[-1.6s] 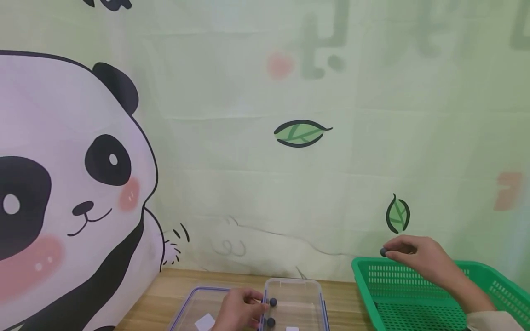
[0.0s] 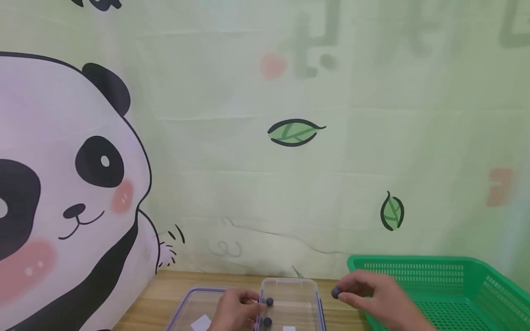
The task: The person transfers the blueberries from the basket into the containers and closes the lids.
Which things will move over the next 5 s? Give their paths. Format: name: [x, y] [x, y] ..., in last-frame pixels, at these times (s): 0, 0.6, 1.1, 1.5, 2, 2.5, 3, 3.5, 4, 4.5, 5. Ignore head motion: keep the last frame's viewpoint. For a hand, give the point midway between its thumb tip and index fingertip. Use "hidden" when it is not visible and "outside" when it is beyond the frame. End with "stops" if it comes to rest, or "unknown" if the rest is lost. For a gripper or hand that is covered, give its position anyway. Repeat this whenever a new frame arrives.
right hand: [327, 283] [304, 324] outside outside outside [319, 303] [337, 283] [354, 260] [359, 254] [359, 271] [358, 288]

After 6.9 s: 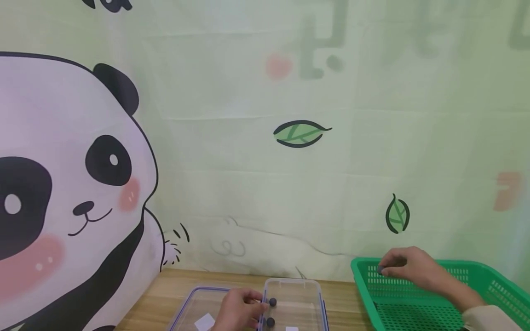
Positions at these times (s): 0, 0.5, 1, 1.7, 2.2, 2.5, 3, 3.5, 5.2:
blueberry: [380, 269] [380, 259] [344, 279] hidden hidden hidden hidden hidden hidden
left hand: [263, 292] [263, 292] [263, 292] [263, 292] [263, 292] [263, 292] [263, 292] [263, 292] [244, 274]
right hand: [368, 262] [367, 253] [336, 272] [283, 324] [291, 309] [329, 265] [362, 281] unknown

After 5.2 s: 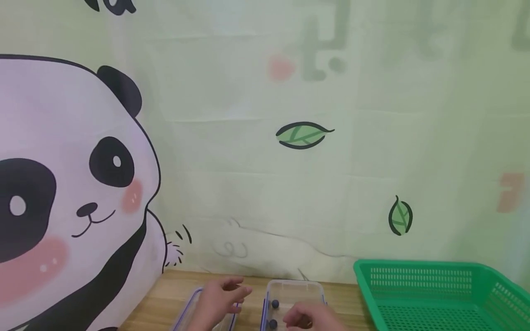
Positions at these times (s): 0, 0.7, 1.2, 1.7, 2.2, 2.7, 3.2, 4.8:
clear plastic lid with blue rim: [209, 322] [209, 322] [205, 326] [198, 314] [231, 290] [289, 286] [295, 271] [288, 309]
left hand: [247, 275] [193, 282] [183, 302] [177, 291] [205, 267] [253, 261] [261, 261] [259, 294]
right hand: [280, 314] [215, 300] unknown

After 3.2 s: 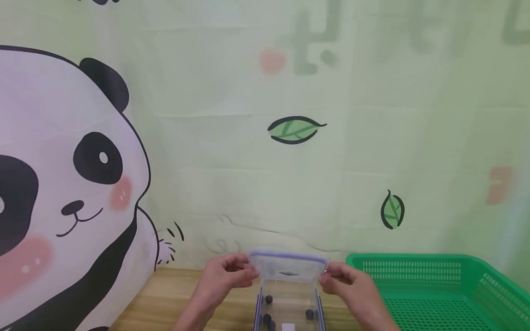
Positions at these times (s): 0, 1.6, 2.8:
clear plastic lid with blue rim: [287, 267] [281, 304] [281, 306]
left hand: [253, 258] [252, 290] [250, 292]
right hand: [312, 263] [301, 297] [305, 297]

